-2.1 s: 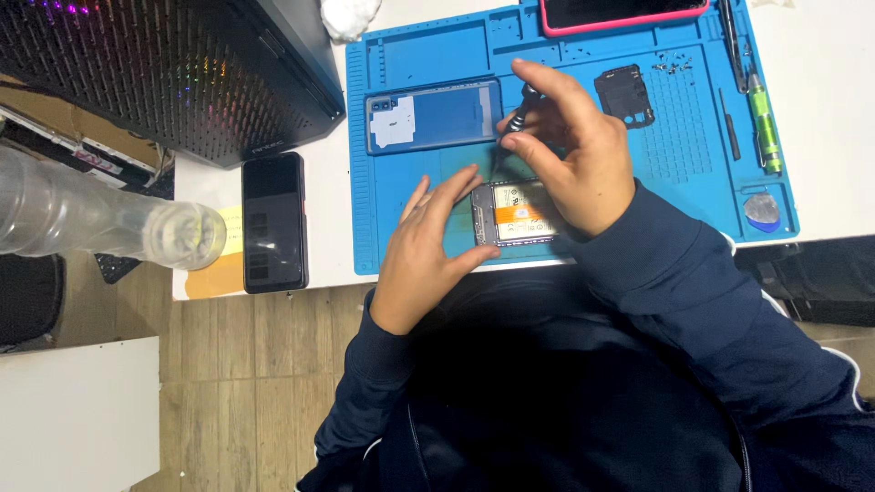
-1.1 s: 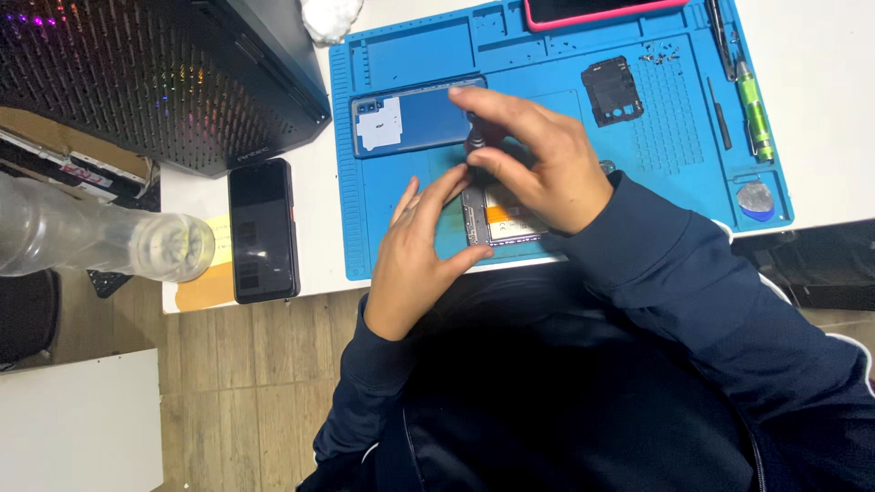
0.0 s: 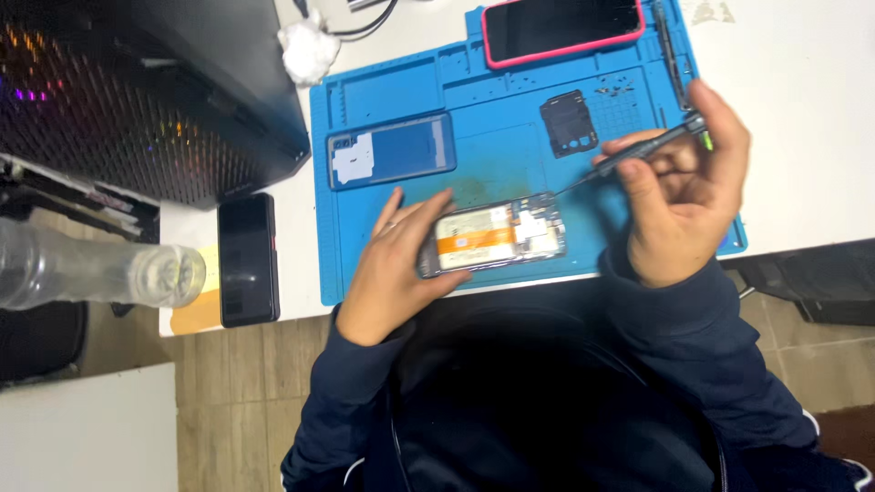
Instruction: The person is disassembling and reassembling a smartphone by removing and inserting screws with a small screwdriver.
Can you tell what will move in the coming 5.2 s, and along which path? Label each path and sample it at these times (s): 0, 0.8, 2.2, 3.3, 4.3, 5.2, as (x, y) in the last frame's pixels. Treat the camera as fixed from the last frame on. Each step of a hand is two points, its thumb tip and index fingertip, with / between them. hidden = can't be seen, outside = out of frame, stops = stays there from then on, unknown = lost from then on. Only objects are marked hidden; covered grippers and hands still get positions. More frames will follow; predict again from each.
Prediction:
gray metal precision screwdriver: (633, 152) (643, 154) (678, 157) (658, 164) (663, 164) (641, 160)
black motherboard cover plate: (569, 124) (569, 124) (490, 197) (516, 236) stops
left hand: (470, 276)/(450, 193) (451, 278)/(449, 203) (498, 160)/(499, 166) (519, 204)/(525, 202) (526, 274)/(511, 198) (523, 271)/(509, 204)
right hand: (618, 154)/(698, 89) (632, 152)/(720, 92) (681, 151)/(765, 101) (659, 161)/(736, 105) (657, 161)/(732, 103) (638, 165)/(660, 89)

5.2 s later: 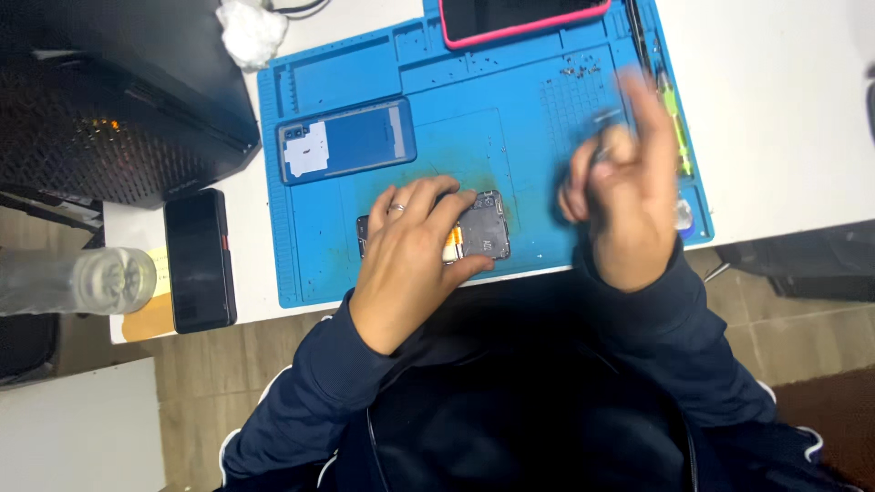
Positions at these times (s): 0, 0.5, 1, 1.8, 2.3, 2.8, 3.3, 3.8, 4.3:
gray metal precision screwdriver: (603, 154) (510, 217) (515, 222) (514, 222) (575, 159) (596, 124) (602, 130) (589, 131) (586, 139)
left hand: (489, 269)/(472, 199) (490, 268)/(461, 201) (475, 271)/(463, 200) (485, 264)/(457, 202) (482, 268)/(458, 203) (439, 206)/(448, 196) (480, 127)/(477, 136) (440, 168)/(449, 176) (455, 195)/(458, 196)
right hand: (598, 162)/(623, 76) (493, 254)/(493, 194) (501, 248)/(495, 195) (495, 259)/(495, 192) (582, 182)/(540, 139) (572, 136)/(626, 60) (578, 139)/(631, 66) (579, 141)/(625, 68) (577, 145)/(624, 74)

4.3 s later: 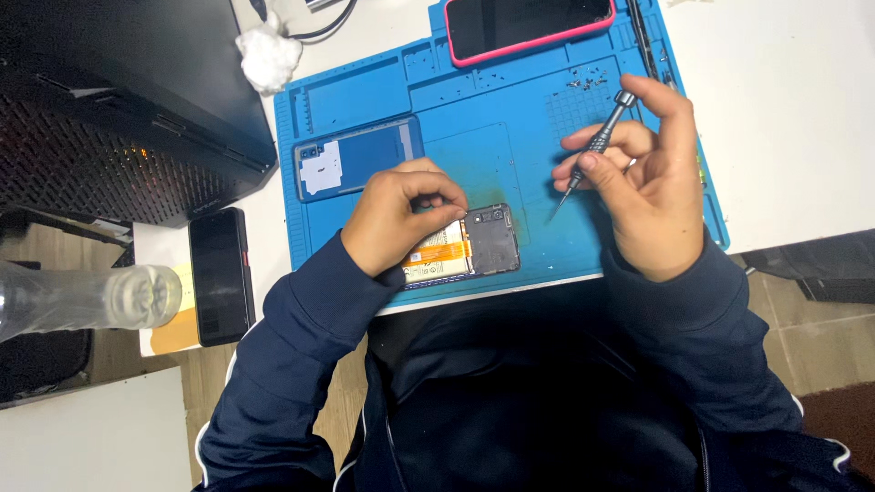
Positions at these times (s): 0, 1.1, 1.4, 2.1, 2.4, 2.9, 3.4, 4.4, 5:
right hand: (584, 158)/(628, 87) (582, 162)/(623, 90) (582, 162)/(623, 90) (580, 161)/(621, 90) (578, 161)/(618, 91) (577, 163)/(617, 93) stops

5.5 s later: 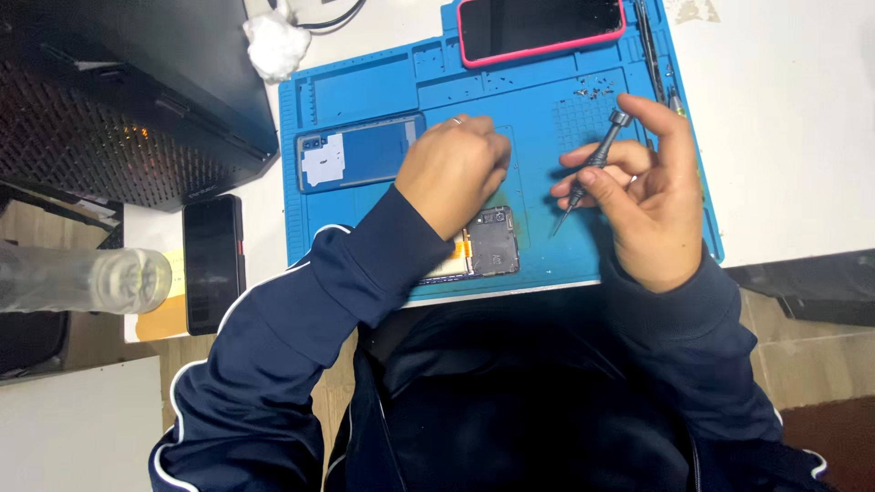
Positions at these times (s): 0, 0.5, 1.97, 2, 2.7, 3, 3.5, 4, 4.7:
left hand: (491, 166)/(489, 173) (491, 171)/(490, 175) (507, 204)/(509, 208) (507, 202)/(510, 208) (506, 185)/(512, 188) (520, 177)/(509, 186) (491, 165)/(511, 157) (491, 174)/(501, 177) (512, 213)/(511, 207)

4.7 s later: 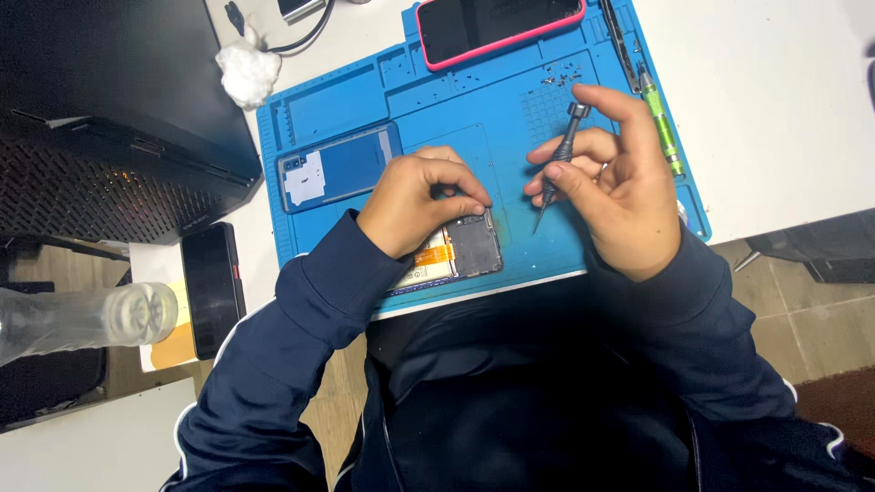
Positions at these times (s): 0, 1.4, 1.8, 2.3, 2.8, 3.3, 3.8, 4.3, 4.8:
left hand: (489, 209)/(487, 203) (469, 197)/(472, 198) (482, 200)/(483, 204) (481, 202)/(484, 206) (478, 203)/(481, 208) (477, 205)/(482, 207) (477, 203)/(482, 205) (469, 194)/(479, 204) (475, 194)/(479, 202)

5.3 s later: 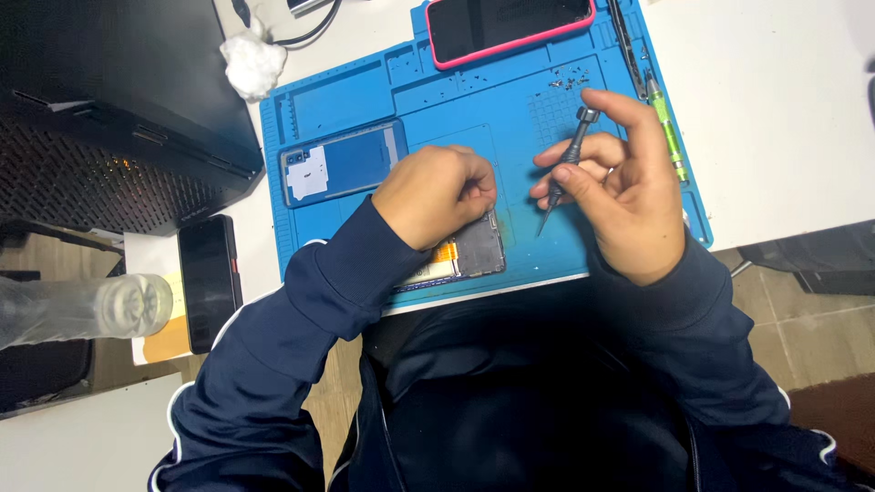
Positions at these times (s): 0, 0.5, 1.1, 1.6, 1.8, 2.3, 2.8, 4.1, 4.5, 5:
gray metal precision screwdriver: (566, 164) (565, 166) (559, 161) (454, 154) (450, 163) (449, 166) (431, 180) stops
left hand: (481, 200)/(482, 204) (484, 197)/(487, 204) (458, 268)/(440, 206) (464, 279)/(439, 219) (463, 279)/(436, 220) (465, 281)/(439, 224) (462, 277)/(439, 223) (459, 281)/(441, 226) (461, 281)/(439, 223) (459, 282)/(432, 220)
right hand: (558, 170)/(588, 101) (556, 172)/(585, 100) (560, 169)/(584, 97) (454, 166)/(461, 99) (450, 172)/(459, 109) (450, 176)/(455, 112) (444, 179)/(428, 132) (431, 202)/(424, 148) (432, 200)/(424, 151) (440, 197)/(426, 151)

